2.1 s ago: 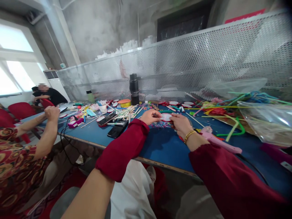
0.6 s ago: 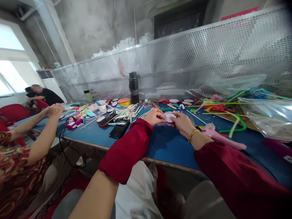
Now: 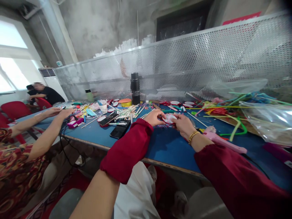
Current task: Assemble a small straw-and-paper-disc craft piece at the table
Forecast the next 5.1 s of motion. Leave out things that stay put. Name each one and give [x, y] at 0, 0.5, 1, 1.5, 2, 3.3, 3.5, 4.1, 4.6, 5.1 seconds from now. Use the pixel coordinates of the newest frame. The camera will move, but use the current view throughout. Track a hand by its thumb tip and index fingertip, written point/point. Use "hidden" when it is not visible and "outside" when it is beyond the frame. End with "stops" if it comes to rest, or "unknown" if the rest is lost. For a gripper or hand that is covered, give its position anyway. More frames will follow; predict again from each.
left hand: [166, 124]/[165, 119] [166, 124]/[165, 119] [165, 124]/[164, 119] [166, 125]/[165, 118] [169, 128]/[172, 115] [168, 125]/[170, 112] [167, 124]/[171, 111] [167, 123]/[170, 110] [165, 123]/[170, 109] [169, 123]/[168, 108]

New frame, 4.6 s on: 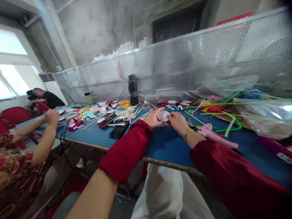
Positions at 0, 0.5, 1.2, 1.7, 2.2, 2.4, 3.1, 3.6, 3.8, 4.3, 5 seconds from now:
left hand: [162, 122]/[166, 108] [166, 122]/[165, 107] [161, 113]/[162, 113] [162, 115]/[162, 114] [162, 114]/[162, 114] [162, 114]/[162, 115] [161, 114]/[163, 114] [162, 114]/[163, 114] [162, 113]/[163, 114] [159, 110]/[161, 110] [165, 119]/[164, 109]

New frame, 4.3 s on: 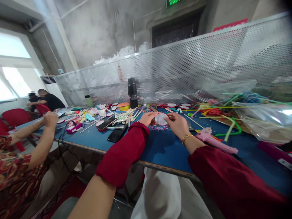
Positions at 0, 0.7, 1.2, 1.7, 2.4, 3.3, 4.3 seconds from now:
white paper disc with red rim: [161, 119] [162, 120] [162, 120] [159, 127] [163, 118] [164, 117] [161, 119]
left hand: [158, 113]/[161, 113] [164, 122]/[163, 112] [164, 127]/[167, 115] [159, 123]/[160, 122] [159, 113]/[160, 113] [163, 118]/[159, 116] [160, 117]/[154, 108]

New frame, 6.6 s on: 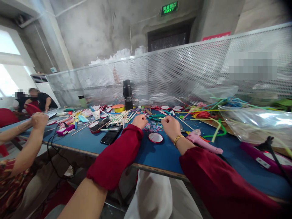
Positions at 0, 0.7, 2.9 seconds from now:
left hand: [146, 121]/[143, 122] [147, 122]/[146, 123] [133, 114]/[133, 114]

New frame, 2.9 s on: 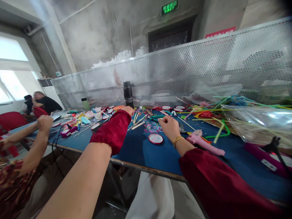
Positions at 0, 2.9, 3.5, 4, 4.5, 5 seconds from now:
long white straw-like stick: hidden hidden [163, 116] [168, 116] [173, 115] [174, 114]
white straw piece with teal band: hidden [148, 118] [152, 119] [155, 119] [160, 119] [147, 117]
left hand: [134, 115]/[134, 114] [154, 122]/[149, 127] [159, 124]/[153, 127] [157, 123]/[156, 127] [159, 122]/[156, 127] [149, 121]/[147, 124]
right hand: [160, 119]/[165, 124] [156, 125]/[153, 120] [159, 116]/[161, 120] unknown

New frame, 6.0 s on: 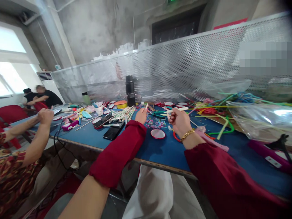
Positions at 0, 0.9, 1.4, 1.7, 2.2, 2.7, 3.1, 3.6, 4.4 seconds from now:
long white straw-like stick: [177, 110] [175, 115] stops
white straw piece with teal band: [148, 112] [160, 112] stops
right hand: [170, 108]/[175, 111] [165, 110]/[167, 111] stops

